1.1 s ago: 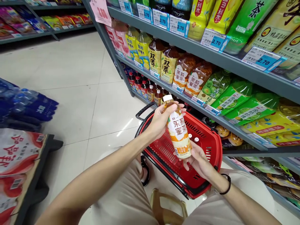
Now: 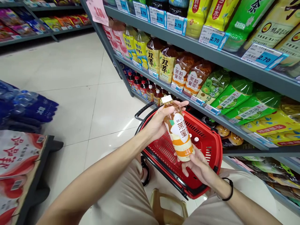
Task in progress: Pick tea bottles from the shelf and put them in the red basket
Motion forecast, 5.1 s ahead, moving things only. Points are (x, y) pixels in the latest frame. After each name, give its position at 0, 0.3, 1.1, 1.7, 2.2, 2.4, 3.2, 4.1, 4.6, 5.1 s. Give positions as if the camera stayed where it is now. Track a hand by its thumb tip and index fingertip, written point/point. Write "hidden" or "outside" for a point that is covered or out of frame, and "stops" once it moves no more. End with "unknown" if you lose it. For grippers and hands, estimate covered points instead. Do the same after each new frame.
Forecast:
left hand: (176, 108)/(180, 105) (182, 114)/(182, 105) (177, 107)/(179, 100) (182, 114)/(181, 105) (178, 115)/(179, 105) (182, 118)/(182, 108) (184, 120)/(182, 109) (185, 125)/(184, 112) (186, 124)/(183, 111) (179, 117)/(180, 106)
right hand: (189, 155)/(183, 147) (186, 155)/(193, 145) (190, 152)/(183, 144) (184, 155)/(191, 139) (190, 154)/(178, 151) (187, 157)/(182, 145) (185, 154)/(192, 138) (184, 153)/(195, 141) (185, 149)/(197, 137) (190, 150)/(185, 138)

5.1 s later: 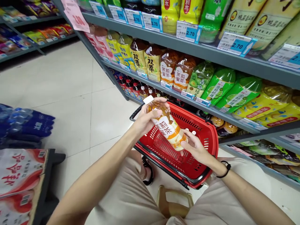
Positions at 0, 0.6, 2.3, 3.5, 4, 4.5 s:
jasmine honey tea bottle with white cap: (165, 124) (177, 131) (194, 137) (194, 137) hidden hidden
jasmine honey tea bottle with white cap: hidden outside outside hidden (183, 122) (179, 133)
left hand: (164, 112)/(165, 102) (181, 132)/(176, 127) outside unknown
right hand: (181, 143)/(177, 132) (186, 145)/(185, 137) (178, 152)/(185, 157) (190, 155)/(196, 155) (192, 126)/(178, 132) (183, 130)/(169, 155)

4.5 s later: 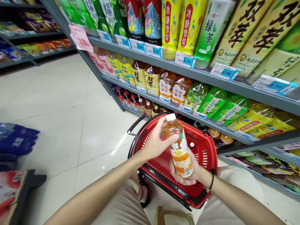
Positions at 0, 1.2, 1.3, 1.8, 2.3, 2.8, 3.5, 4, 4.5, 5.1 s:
left hand: (179, 137)/(174, 119) (184, 141)/(180, 125) (184, 141)/(179, 125) (184, 142)/(179, 125) (184, 141)/(179, 125) (184, 141)/(179, 126) (184, 141)/(179, 127) (183, 138)/(178, 126) (181, 135)/(176, 124) (181, 136)/(176, 126)
right hand: (183, 144)/(171, 172) (181, 147)/(170, 165) (181, 147)/(170, 165) (181, 147)/(171, 162) (181, 148)/(172, 161) (180, 148)/(174, 160) (180, 149)/(173, 161) (182, 146)/(174, 160) (183, 146)/(174, 161) (183, 146)/(174, 158)

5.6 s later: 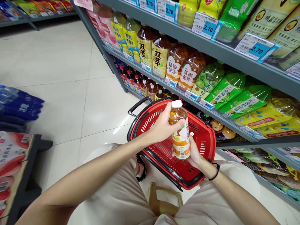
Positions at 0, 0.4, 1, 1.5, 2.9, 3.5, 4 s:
jasmine honey tea bottle with white cap: (180, 131) (180, 131) (180, 131) (180, 132) (168, 121) (173, 122) (168, 125)
left hand: (186, 121)/(181, 109) (186, 121)/(182, 110) (185, 122)/(181, 110) (186, 121)/(181, 110) (152, 89)/(161, 99) (161, 91)/(168, 102) (157, 89)/(167, 102)
right hand: (184, 132)/(174, 142) (185, 132)/(172, 141) (185, 132)/(172, 141) (184, 132)/(173, 143) (182, 137)/(174, 139) (179, 141)/(184, 126) (180, 136)/(172, 136)

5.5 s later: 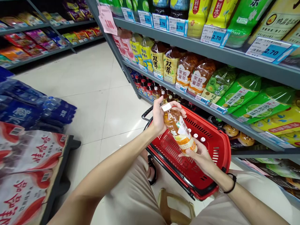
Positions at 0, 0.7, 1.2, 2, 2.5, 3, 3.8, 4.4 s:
left hand: (164, 95)/(181, 106) (169, 97)/(184, 109) (170, 97)/(188, 109) (172, 98)/(187, 108) (171, 99)/(183, 112) (174, 102)/(183, 112) (171, 101)/(180, 112) (156, 93)/(172, 100)
right hand: (186, 150)/(184, 140) (181, 154)/(187, 145) (189, 150)/(183, 141) (191, 149)/(184, 148) (185, 153)/(182, 146) (185, 152)/(182, 144) (187, 151)/(184, 145) (193, 147)/(184, 143)

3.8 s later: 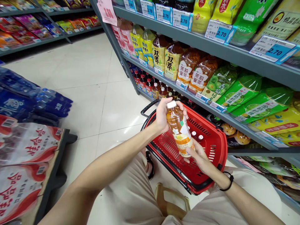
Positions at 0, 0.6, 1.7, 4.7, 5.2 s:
jasmine honey tea bottle with white cap: (180, 130) (176, 124) (184, 121) (186, 129) (186, 129)
left hand: (172, 97)/(181, 109) (157, 88)/(174, 96) (160, 89)/(176, 98) unknown
right hand: (186, 148)/(183, 142) (192, 143)/(183, 140) (198, 142)/(205, 135) (176, 156)/(178, 160) (185, 155)/(188, 158)

